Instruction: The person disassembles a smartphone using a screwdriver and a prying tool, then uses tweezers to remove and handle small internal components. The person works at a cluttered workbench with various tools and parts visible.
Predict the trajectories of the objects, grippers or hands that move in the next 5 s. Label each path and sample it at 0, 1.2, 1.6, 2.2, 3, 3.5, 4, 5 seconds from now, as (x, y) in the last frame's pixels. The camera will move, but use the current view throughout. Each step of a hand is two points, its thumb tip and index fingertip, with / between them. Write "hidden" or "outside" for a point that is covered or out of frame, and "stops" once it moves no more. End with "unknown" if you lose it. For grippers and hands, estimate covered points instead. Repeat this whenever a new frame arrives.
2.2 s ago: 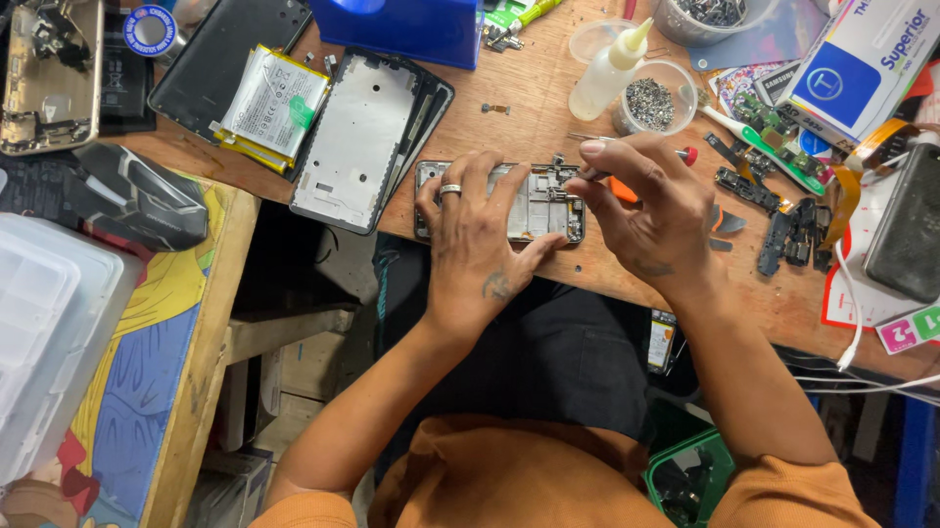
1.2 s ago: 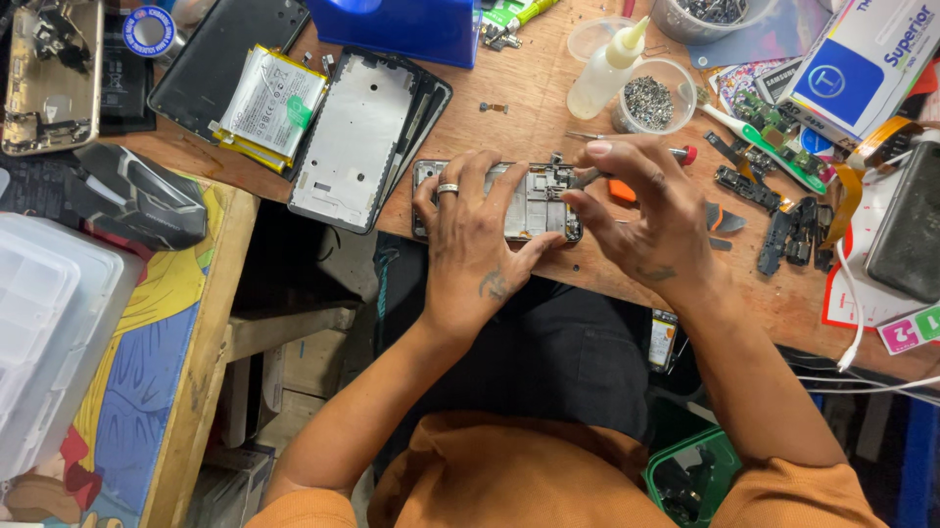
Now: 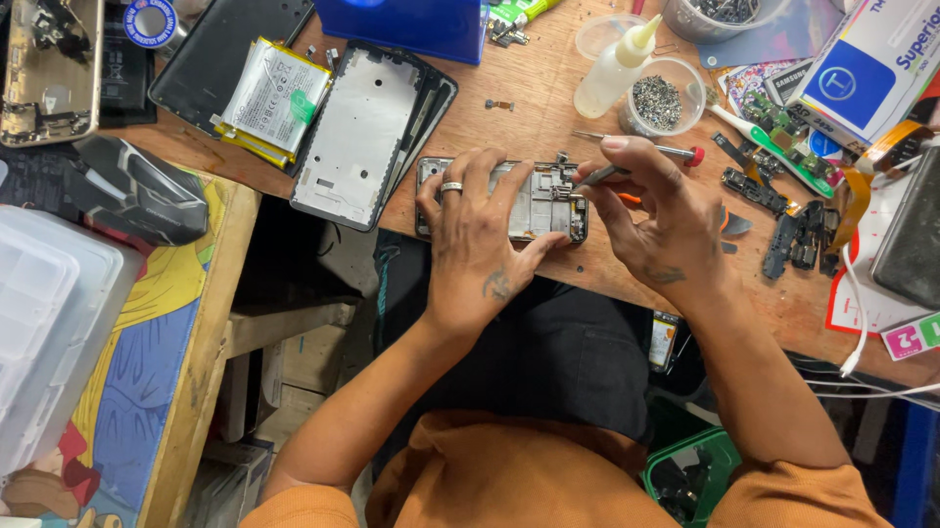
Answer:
black and silver precision screwdriver: (602, 173) (604, 175) (622, 166) (624, 166) (639, 163) (681, 153) (674, 156) (690, 158)
left hand: (567, 247)/(528, 166) (567, 246)/(529, 164) (569, 244)/(527, 165) (571, 246)/(529, 164) (575, 249)/(527, 167) (570, 207)/(581, 189) (572, 207)/(575, 187) (565, 188)/(568, 175)
right hand: (587, 190)/(606, 136) (592, 195)/(614, 151) (603, 188)/(635, 137) (594, 186)/(626, 135) (624, 177)/(673, 126) (652, 159)/(730, 100) (644, 166)/(716, 105) (651, 163)/(729, 109)

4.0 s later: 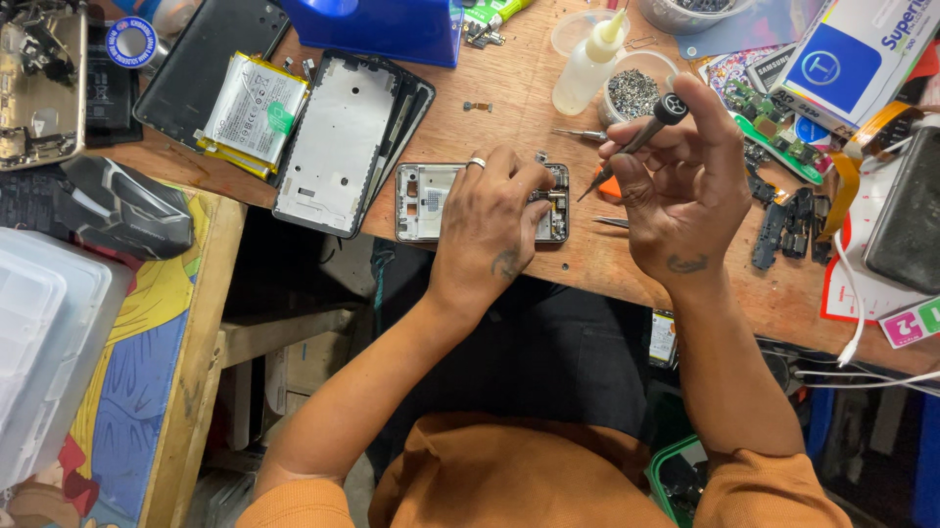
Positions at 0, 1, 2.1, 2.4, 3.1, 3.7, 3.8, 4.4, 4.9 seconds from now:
black and silver precision screwdriver: (630, 148) (641, 148) (622, 153) (653, 145) (650, 157) stops
orange and black prying tool: (643, 195) (643, 195) (643, 195) (643, 195) (643, 195) (647, 187) (663, 169) (630, 213) (574, 268)
left hand: (548, 204)/(549, 184) (538, 185)/(539, 172) (553, 207)/(549, 199) (509, 160)/(519, 153) (543, 265)/(525, 168) (544, 267)/(523, 168) (544, 266)/(524, 169) (546, 270)/(525, 172) (543, 268)/(520, 178)
right hand: (614, 159)/(680, 94) (620, 156)/(691, 98) (607, 154)/(675, 105) (634, 140)/(699, 86) (646, 168)/(650, 153) (659, 213)/(660, 174) (680, 179)/(682, 157) (597, 221)/(632, 198) (565, 267)/(577, 249)

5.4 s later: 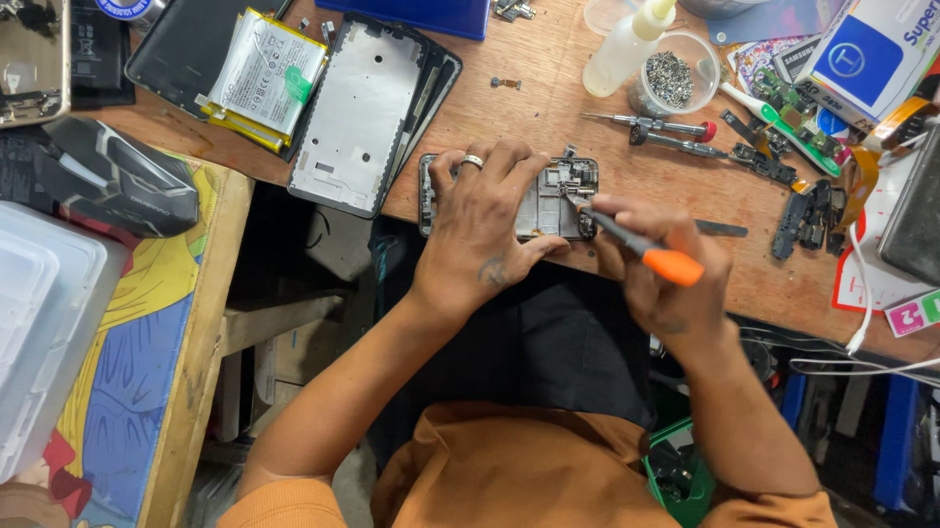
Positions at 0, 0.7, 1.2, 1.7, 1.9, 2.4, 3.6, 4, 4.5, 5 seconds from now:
orange and black prying tool: (636, 242) (589, 271) (602, 277) (625, 286) (677, 282) (732, 211) (713, 201) (826, 183) (669, 215) (644, 251)
left hand: (565, 254)/(551, 155) (565, 248)/(552, 157) (568, 201)/(565, 188) (571, 206)/(566, 198) (574, 214)/(568, 205) (584, 223)/(574, 212) (584, 224)/(570, 217) (580, 223)/(566, 173) stops
right hand: (627, 232)/(630, 219) (580, 263)/(590, 251) (583, 269)/(600, 258) (597, 274)/(622, 267) (630, 260)/(669, 252) (671, 210)/(697, 185) (691, 194)/(696, 175) (742, 180)/(782, 167) (642, 216)/(672, 201) (625, 242)/(645, 228)

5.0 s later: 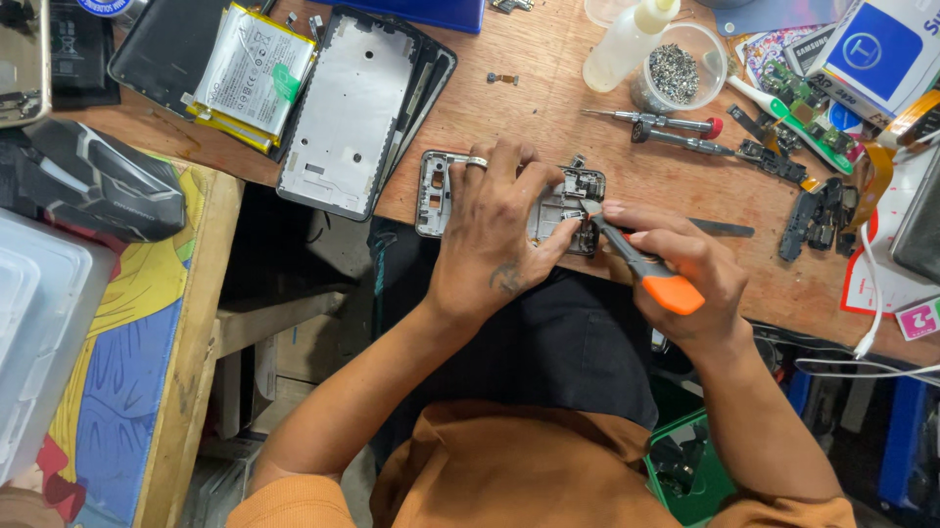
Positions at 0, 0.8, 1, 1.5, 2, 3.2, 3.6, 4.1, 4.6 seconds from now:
orange and black prying tool: (639, 258) (605, 277) (603, 277) (712, 239) (683, 145) (669, 105) (679, 112) (674, 130) (647, 142)
left hand: (573, 229)/(557, 179) (573, 224)/(558, 194) (565, 202)/(559, 183) (562, 191)/(558, 182) (564, 196)/(558, 179) stops
right hand: (621, 246)/(641, 232) (604, 268)/(619, 278) (603, 268)/(620, 280) (653, 226)/(709, 210) (632, 160)/(701, 104) (617, 136)/(655, 93) (629, 139)/(660, 99) (629, 157)/(643, 135) (618, 167)/(618, 142)

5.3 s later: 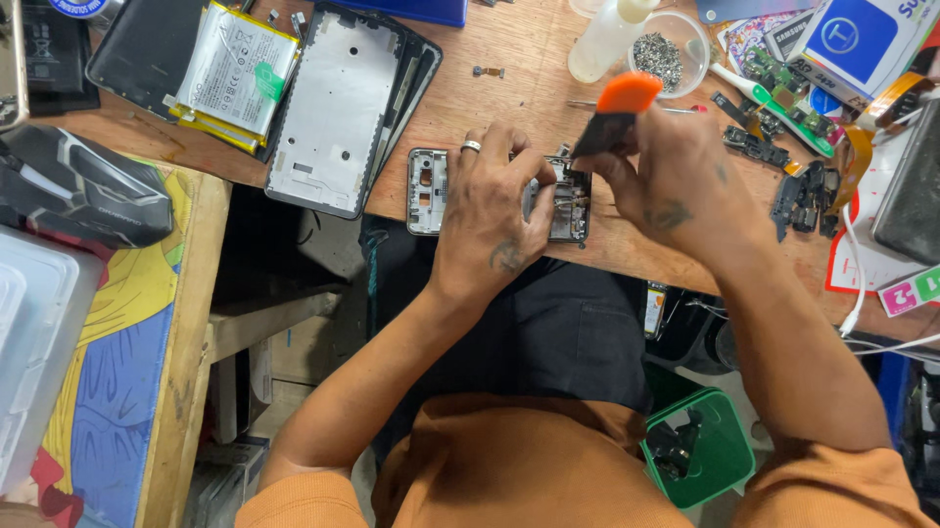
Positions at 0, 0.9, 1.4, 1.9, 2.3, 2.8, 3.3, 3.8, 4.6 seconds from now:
orange and black prying tool: (609, 125) (563, 98) (577, 96) (533, 83) (604, 126) (600, 86) (580, 76) stops
right hand: (586, 160)/(596, 143) (587, 135)/(590, 112) (572, 146)/(584, 117) (569, 132)/(571, 106) (575, 166)/(597, 144) (600, 131)/(597, 102) (578, 130)/(602, 125) (576, 124)/(588, 125) (573, 127)/(578, 125)

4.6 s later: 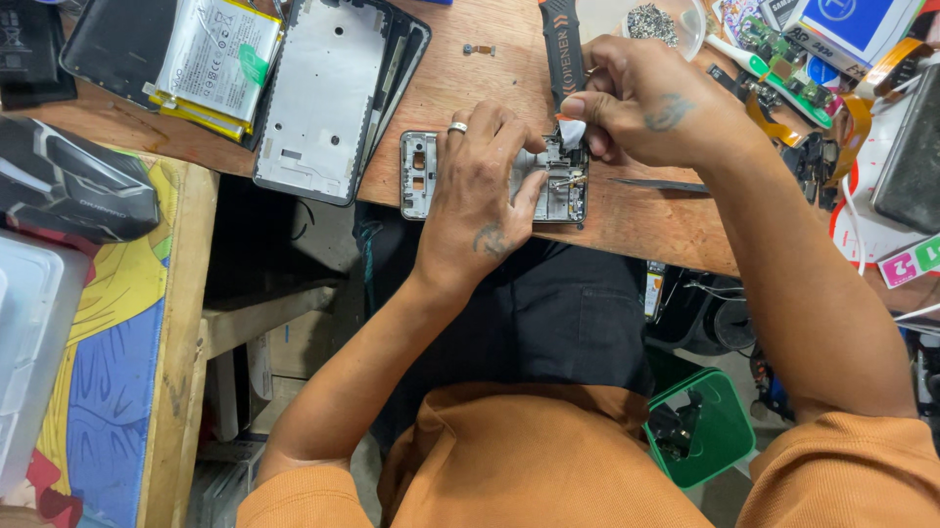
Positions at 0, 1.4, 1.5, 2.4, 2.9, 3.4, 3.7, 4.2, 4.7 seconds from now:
orange and black prying tool: (562, 53) (660, 134) (663, 123) (671, 115) (665, 102) (681, 100) (670, 107) (773, 87) (701, 143)
left hand: (544, 179)/(538, 149) (553, 174)/(530, 133) (552, 174)/(529, 133) (552, 175)/(530, 133) (547, 176)/(532, 137) (549, 176)/(531, 137) (550, 176)/(532, 136) (551, 176)/(534, 135) (542, 188)/(536, 144)
right hand: (564, 105)/(569, 103) (589, 134)/(609, 131) (596, 130)/(613, 127) (596, 125)/(614, 118) (593, 117)/(608, 111) (598, 119)/(612, 108) (594, 123)/(606, 114) (671, 105)/(674, 96) (734, 165)/(727, 127)

